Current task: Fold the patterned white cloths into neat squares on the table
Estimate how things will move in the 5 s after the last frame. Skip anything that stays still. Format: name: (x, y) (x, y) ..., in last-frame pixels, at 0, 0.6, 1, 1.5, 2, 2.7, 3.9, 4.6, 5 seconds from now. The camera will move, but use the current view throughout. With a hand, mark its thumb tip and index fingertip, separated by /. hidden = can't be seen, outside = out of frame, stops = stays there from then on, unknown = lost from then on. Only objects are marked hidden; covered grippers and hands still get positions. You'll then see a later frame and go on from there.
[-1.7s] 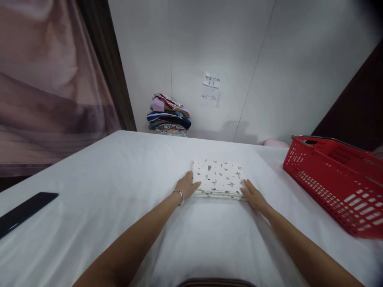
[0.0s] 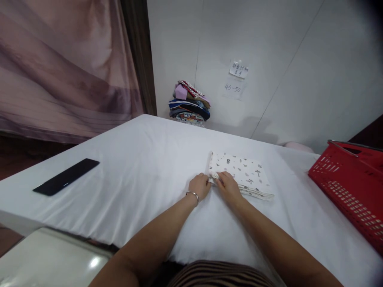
folded white patterned cloth: (239, 173) (239, 174) (238, 173) (237, 172) (236, 173) (234, 175) (235, 184) stops
left hand: (209, 183)/(208, 184) (211, 185)/(208, 185) (214, 177)/(208, 178) (213, 178)/(207, 175) (212, 179)/(206, 174) (206, 179)/(201, 172) (203, 186)/(204, 181) (202, 187)/(202, 185) (200, 185)/(200, 183)
right hand: (217, 179)/(214, 177) (216, 182)/(213, 177) (215, 184)/(212, 179) (227, 190)/(224, 180) (272, 187)/(268, 189) (259, 191)/(261, 195) (215, 155)/(209, 158) (216, 155)/(210, 159) (214, 153)/(211, 156)

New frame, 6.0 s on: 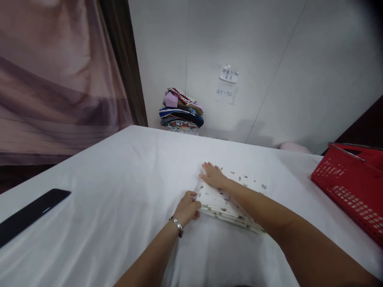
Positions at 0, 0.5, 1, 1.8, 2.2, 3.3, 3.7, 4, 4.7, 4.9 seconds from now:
folded white patterned cloth: (232, 198) (233, 195) (233, 196) (233, 193) (235, 195) (229, 205) (225, 206) stops
left hand: (199, 204)/(197, 196) (199, 203)/(197, 194) (199, 202)/(196, 193) (200, 203)/(198, 194) (201, 202)/(197, 194) (184, 193)/(182, 184) (184, 195)/(185, 188) (185, 195)/(187, 188) (190, 203)/(195, 199) (189, 204)/(196, 200)
right hand: (200, 177)/(201, 167) (206, 179)/(211, 168) (224, 186)/(228, 174) (251, 191)/(254, 183) (270, 216)/(276, 205) (269, 245)/(271, 226) (226, 226)/(222, 221) (215, 219)/(213, 219) (218, 217)/(212, 220) (218, 217)/(213, 219)

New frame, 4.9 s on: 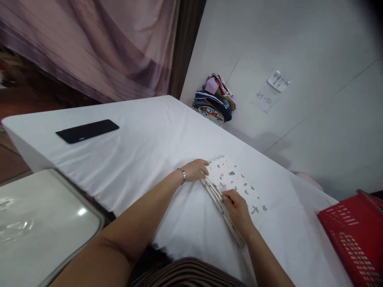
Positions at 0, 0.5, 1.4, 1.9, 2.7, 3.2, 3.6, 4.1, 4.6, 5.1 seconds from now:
left hand: (203, 177)/(209, 176) (204, 174)/(209, 176) (203, 177)/(206, 177) (205, 176)/(207, 176) (206, 176)/(207, 177) (208, 178)/(210, 180) (210, 183)/(212, 185) (210, 182)/(212, 185) stops

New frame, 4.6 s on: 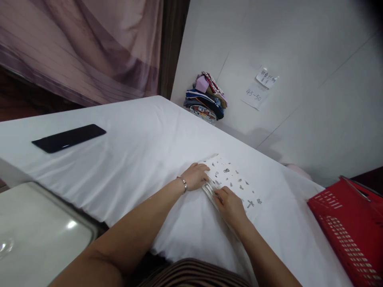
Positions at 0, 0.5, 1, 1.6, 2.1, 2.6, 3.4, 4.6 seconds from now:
left hand: (205, 182)/(207, 185) (206, 179)/(205, 184) (202, 181)/(202, 186) (198, 173)/(201, 170) (198, 167)/(196, 170) (195, 170)/(194, 169) (196, 167)/(196, 165) (199, 165)/(195, 161)
right hand: (216, 195)/(214, 195) (219, 196)/(214, 195) (218, 198)/(211, 189) (216, 197)/(209, 191) (217, 200)/(209, 192) (219, 204)/(210, 195) (206, 207)/(208, 183) (257, 192)/(264, 190)

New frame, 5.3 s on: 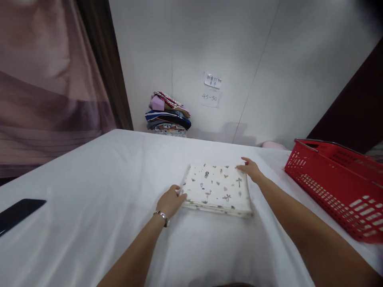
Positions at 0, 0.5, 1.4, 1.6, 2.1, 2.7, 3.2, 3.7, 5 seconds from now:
left hand: (184, 193)/(179, 189) (191, 195)/(183, 189) (217, 201)/(217, 201) (217, 200)/(217, 202) (218, 203)/(217, 205) (217, 202)/(217, 203) (217, 202)/(217, 202) (217, 202)/(217, 202) (190, 187)/(186, 182)

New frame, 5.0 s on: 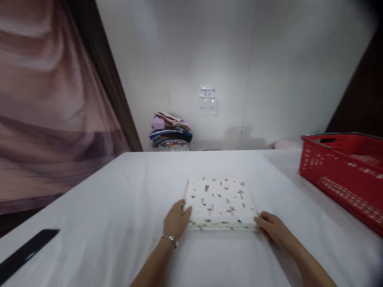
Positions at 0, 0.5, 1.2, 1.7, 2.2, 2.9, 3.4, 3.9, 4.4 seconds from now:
folded white patterned cloth: (220, 203) (222, 204) (216, 209) (214, 209) (212, 208) (211, 210) stops
left hand: (188, 206)/(184, 201) (188, 211)/(182, 206) (184, 214)/(177, 204) (183, 216)/(175, 206) (182, 217)/(177, 209) (179, 229)/(184, 223) (182, 227)/(186, 225) stops

